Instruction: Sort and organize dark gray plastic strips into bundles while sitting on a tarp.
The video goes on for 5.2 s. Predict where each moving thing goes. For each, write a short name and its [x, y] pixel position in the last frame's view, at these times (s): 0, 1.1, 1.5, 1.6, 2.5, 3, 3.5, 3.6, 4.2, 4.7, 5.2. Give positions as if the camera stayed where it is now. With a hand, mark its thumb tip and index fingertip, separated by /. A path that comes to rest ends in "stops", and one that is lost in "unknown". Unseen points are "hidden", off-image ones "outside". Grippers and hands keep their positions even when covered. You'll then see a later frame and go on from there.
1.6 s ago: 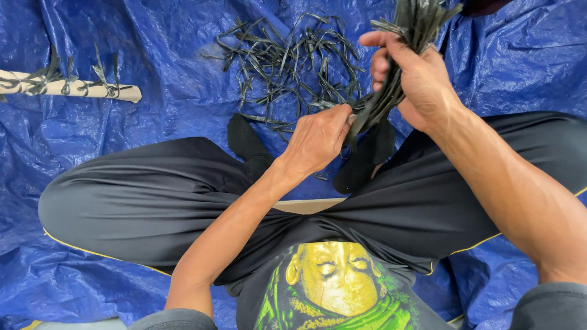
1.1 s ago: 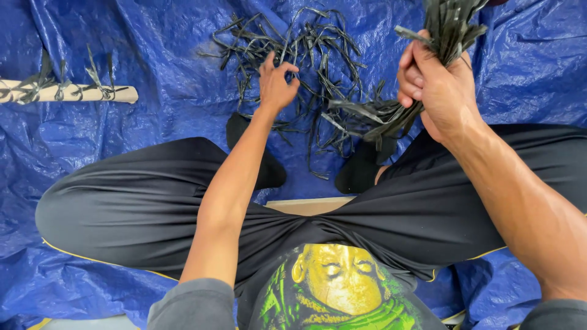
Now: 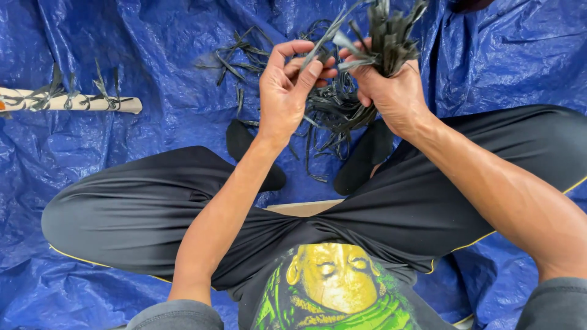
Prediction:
thick bundle of dark gray plastic strips: [376, 73] [382, 71] [405, 69] [405, 70] [457, 92] [459, 115] [459, 112] [449, 112] [424, 86] [451, 87] [440, 93]
left hand: [316, 64]/[311, 47] [324, 72]/[323, 66] [346, 104]/[343, 101] [345, 104]/[342, 103] [310, 93]/[308, 86] [293, 108]/[295, 104] [247, 79]/[255, 86] [259, 66]/[268, 75] [359, 125]/[347, 130] [343, 135]/[336, 138] [264, 118]/[260, 105]
right hand: [355, 59]/[352, 52] [387, 36]/[369, 49] [432, 15]/[416, 35] [440, 12]/[419, 34] [507, 4]/[506, 40] [542, 32]/[555, 66] [541, 28]/[545, 71] [481, 36]/[489, 69] [455, 32]/[417, 40] [523, 12]/[502, 43] [480, 18]/[471, 43]

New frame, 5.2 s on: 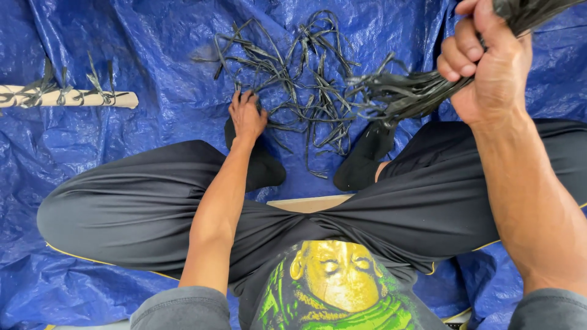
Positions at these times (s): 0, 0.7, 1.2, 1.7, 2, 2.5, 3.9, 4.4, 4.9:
thick bundle of dark gray plastic strips: [445, 81] [403, 87] [450, 61] [444, 52] [422, 57] [389, 84] [380, 83] [379, 89] [375, 88]
left hand: [263, 109]/[259, 96] [338, 94]/[345, 85] [334, 117]/[345, 111] [286, 127]/[287, 114] [281, 94]/[283, 90] [301, 78]/[306, 73] [314, 81]/[311, 63] [317, 54]/[338, 56] [318, 51]/[330, 52]
right hand: [488, 1]/[478, 28] [409, 36]/[382, 39] [477, 1]/[454, 23] [448, 15]/[436, 35] [410, 35]/[396, 33] [370, 58]/[354, 77] [357, 75]/[351, 92] [360, 76]/[345, 91] [358, 70]/[345, 84]

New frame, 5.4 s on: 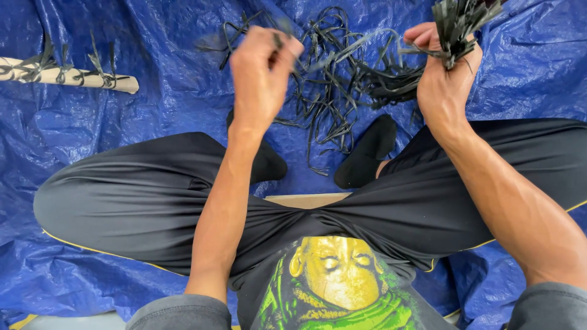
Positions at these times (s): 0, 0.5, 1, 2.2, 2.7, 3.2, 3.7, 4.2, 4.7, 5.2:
thick bundle of dark gray plastic strips: [436, 60] [396, 71] [403, 89] [230, 66] [252, 72] [313, 57] [337, 39] [349, 38] [354, 37] [357, 40]
single dark gray plastic strip: hidden hidden hidden hidden [345, 93] [354, 28] [357, 46] hidden hidden hidden
left hand: [300, 45]/[290, 48] [379, 63]/[372, 49] [414, 124]/[395, 114] [232, 8]/[224, 48] [252, 13]/[247, 52] [336, 20]/[332, 52] [362, 33]/[325, 14] [366, 49]/outside [360, 44]/outside [341, 33]/outside
right hand: [429, 29]/[421, 45] [391, 50]/[378, 67] [405, 29]/[410, 65] [372, 53]/[370, 58] [349, 101]/[354, 100] [377, 27]/[375, 32] [366, 51]/[353, 48] [350, 48]/[349, 61] [346, 64]/[352, 76] [338, 57]/[341, 72]

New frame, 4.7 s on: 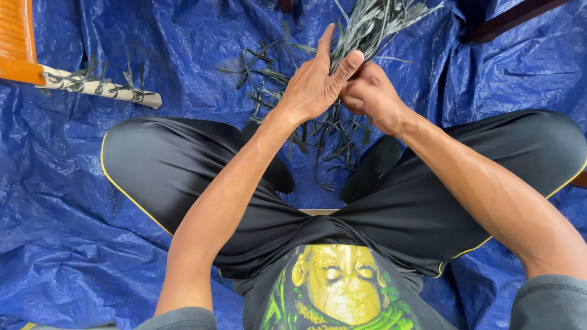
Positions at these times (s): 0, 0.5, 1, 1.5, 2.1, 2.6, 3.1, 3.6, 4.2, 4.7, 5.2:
thick bundle of dark gray plastic strips: [350, 60] [353, 62] [359, 62] [366, 59] [346, 55] [346, 54] [341, 54] [314, 41] [314, 49] [321, 52] [327, 53]
single dark gray plastic strip: hidden hidden [295, 51] [329, 31] [313, 33] [342, 38] [353, 49] [330, 58] [339, 74] [340, 54] [335, 57]
left hand: [355, 63]/[324, 24] [339, 54]/[337, 28] [370, 91]/[340, 20] [356, 79]/[329, 44] [354, 72]/[347, 52] [338, 66]/[342, 30] [344, 71]/[345, 28] [318, 41]/[312, 17] [305, 55]/[314, 25] [311, 62]/[320, 30] [323, 60]/[326, 30]
right hand: [343, 83]/[349, 93] [337, 76]/[340, 89] [349, 54]/[343, 66] [372, 37]/[362, 50] [352, 45]/[348, 59] [342, 52]/[342, 70] [346, 45]/[344, 68] [341, 69]/[333, 72] [332, 76]/[325, 66] [352, 44]/[342, 41] [340, 55]/[352, 51]

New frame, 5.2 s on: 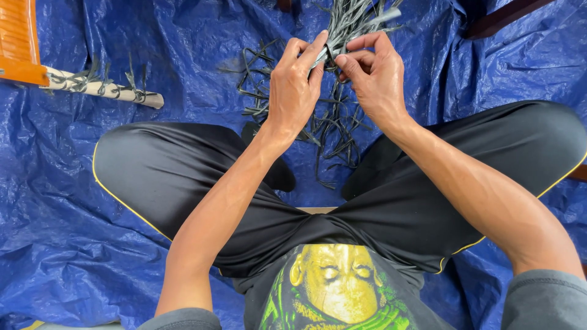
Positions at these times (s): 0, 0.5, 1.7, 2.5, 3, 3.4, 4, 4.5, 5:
thick bundle of dark gray plastic strips: [327, 53] [326, 54] [327, 54] [316, 47] [299, 37] [434, 60] hidden hidden [481, 5]
single dark gray plastic strip: [334, 57] [329, 54] [327, 49] [320, 39] [309, 32] hidden hidden hidden hidden
small bunch of dark gray plastic strips: hidden hidden hidden hidden hidden hidden [297, 73] [297, 73] [292, 61]
left hand: [322, 61]/[325, 31] [325, 61]/[324, 34] [320, 53]/[310, 48] [312, 39]/[306, 44] [276, 29]/[276, 37] [352, 91]/[349, 70] [261, 92]/[254, 84] [259, 114]/[254, 113] [285, 88]/[283, 78]
right hand: [339, 55]/[351, 52] [335, 61]/[338, 58] [338, 53]/[341, 69] [343, 52]/[346, 50] [347, 58]/[347, 52] [454, 50]/[442, 30] [372, 76]/[372, 52] [323, 77]/[304, 53] [338, 86]/[338, 87]

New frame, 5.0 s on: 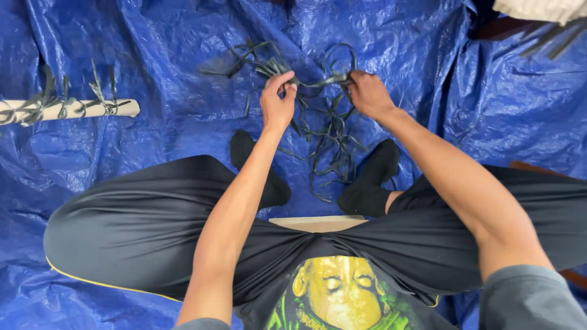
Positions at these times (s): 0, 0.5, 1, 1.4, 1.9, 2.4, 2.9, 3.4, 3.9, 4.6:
small bunch of dark gray plastic strips: [319, 82] [386, 190] hidden hidden hidden hidden hidden hidden hidden hidden
left hand: [292, 88]/[290, 76] [322, 68]/[329, 82] [332, 88]/[337, 81] [330, 89]/[329, 84] [347, 125]/[346, 118] [342, 118]/[342, 108] [335, 96]/[331, 91] [324, 87]/[325, 83] [320, 73]/[317, 71] [323, 99]/[340, 95]
right hand: [348, 85]/[348, 84] [362, 94]/[351, 100] [335, 113]/[337, 119] [333, 115]/[335, 121] [342, 87]/[336, 77] [348, 79]/[340, 83] [342, 84]/[338, 84] [330, 100]/[334, 89] [330, 97]/[325, 91] [360, 64]/[345, 84]

